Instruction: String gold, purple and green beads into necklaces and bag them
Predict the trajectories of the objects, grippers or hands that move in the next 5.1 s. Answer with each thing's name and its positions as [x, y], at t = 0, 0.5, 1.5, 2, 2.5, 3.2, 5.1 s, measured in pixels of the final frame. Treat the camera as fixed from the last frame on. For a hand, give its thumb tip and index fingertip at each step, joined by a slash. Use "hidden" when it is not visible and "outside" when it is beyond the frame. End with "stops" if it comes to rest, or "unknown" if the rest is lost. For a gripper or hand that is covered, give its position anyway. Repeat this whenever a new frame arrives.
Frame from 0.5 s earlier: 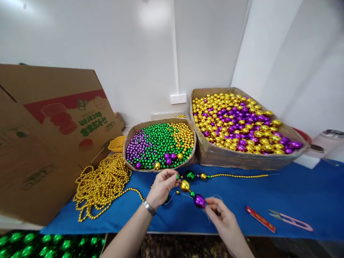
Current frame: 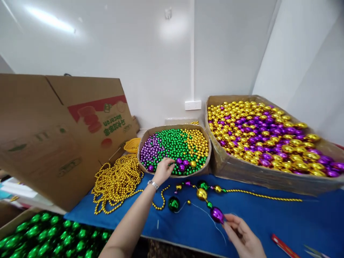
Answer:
medium gold bead: [202, 194] [200, 193] [198, 194] [197, 194] [200, 194] [205, 202] [189, 211]
small purple bead: hidden hidden [189, 182] [191, 183] [192, 185] [201, 194] [201, 208]
left hand: [172, 164]/[174, 161] [160, 159]/[158, 157] [188, 179]/[190, 180] [191, 182]/[191, 179] [191, 182]/[191, 179] [201, 190]/[199, 190] [104, 215]/[102, 218]

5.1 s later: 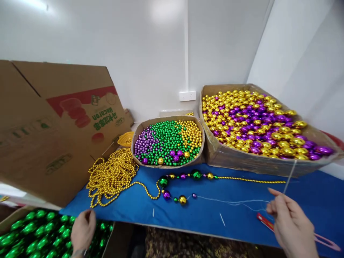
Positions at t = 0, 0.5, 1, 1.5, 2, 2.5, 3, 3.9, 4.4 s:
long threaded needle: hidden [252, 175] [197, 191] [186, 205] [190, 200] [193, 204] [195, 203] [196, 181] [200, 175]
large green bead: hidden hidden [106, 189] [161, 184] [161, 189] [169, 197] [179, 198] [205, 194] [211, 192]

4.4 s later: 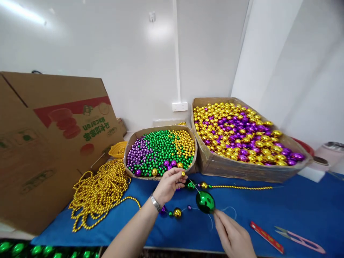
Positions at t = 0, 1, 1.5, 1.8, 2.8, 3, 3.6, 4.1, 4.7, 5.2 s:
long threaded needle: [194, 186] [193, 208] [198, 189] [196, 193] [191, 198] [192, 198] [201, 200] [200, 176] [200, 177] [198, 181]
large green bead: [205, 202] [204, 212] [208, 221] stops
small gold bead: [183, 174] hidden hidden hidden [213, 234] stops
medium purple bead: [174, 164] [174, 164] [174, 164] [175, 168] [178, 179] [179, 180] [196, 192] [210, 191] [210, 192] [207, 194]
left hand: [182, 173]/[184, 171] [196, 197]/[197, 199] [175, 170]/[175, 167] [175, 166]/[176, 164] [179, 177]/[176, 173] [181, 180]/[176, 173] [189, 185]/[184, 170] [186, 161]/[188, 159] [189, 162]/[192, 162] [189, 168]/[189, 166]
right hand: [218, 218]/[212, 210] [216, 215]/[210, 201] [210, 209]/[203, 202] [210, 215]/[202, 206] [210, 221]/[202, 212] [209, 221]/[201, 211] [211, 214]/[204, 206] [219, 205]/[213, 197] [220, 207]/[214, 198] [218, 209]/[211, 201]

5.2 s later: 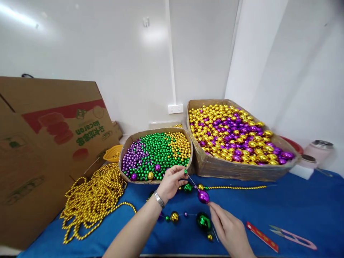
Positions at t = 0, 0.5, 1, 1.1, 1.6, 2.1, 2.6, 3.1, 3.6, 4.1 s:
long threaded needle: [194, 183] [195, 186] [195, 181] [194, 182] [191, 184] [191, 185] [191, 187] [195, 194] [199, 193] [201, 190]
small green bead: [185, 171] [189, 177] [198, 186] [197, 188] [195, 189] [194, 190] [194, 191] [193, 192] [198, 191] [202, 190]
medium gold bead: [175, 169] [175, 169] [176, 167] [177, 165] [180, 172] [180, 176] [179, 177] [186, 183] [191, 184] [196, 183]
left hand: [185, 171]/[185, 169] [190, 178]/[188, 172] [182, 170]/[179, 165] [181, 166]/[179, 163] [181, 172]/[182, 166] [179, 174]/[181, 171] [179, 173]/[184, 173] [185, 179]/[188, 178] [187, 184]/[189, 176] [146, 157]/[144, 157]

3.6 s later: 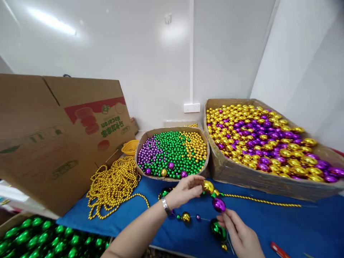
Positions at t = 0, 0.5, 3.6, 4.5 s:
long threaded needle: [214, 198] [218, 195] [227, 213] [209, 217]
medium purple bead: [219, 205] [224, 205] [237, 227] [222, 230]
small green bead: [213, 196] [219, 195] [229, 215] [211, 219]
medium gold bead: [208, 187] [212, 186] [223, 205] [203, 211]
left hand: [204, 186]/[205, 179] [160, 153]/[158, 153] outside [190, 194]/[190, 191]
right hand: [224, 217]/[220, 213] [229, 218]/[225, 211] [244, 240]/[237, 234] [234, 247]/[227, 239]

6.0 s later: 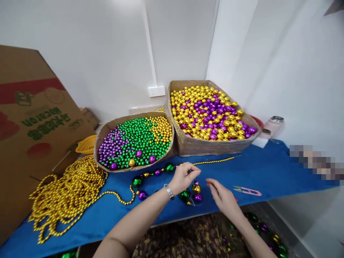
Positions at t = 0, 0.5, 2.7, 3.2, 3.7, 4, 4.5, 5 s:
long threaded needle: [191, 176] [208, 161] hidden hidden [198, 168] [163, 194] [170, 192] [172, 193]
medium gold bead: [197, 189] [203, 187] [168, 191] stops
small purple bead: [196, 183] hidden [176, 196] stops
large green bead: hidden hidden hidden hidden [42, 245] [117, 188] [148, 183] [148, 185]
left hand: [199, 171]/[200, 173] [193, 160]/[191, 149] outside unknown
right hand: [209, 185]/[205, 180] [210, 174]/[205, 174] unknown

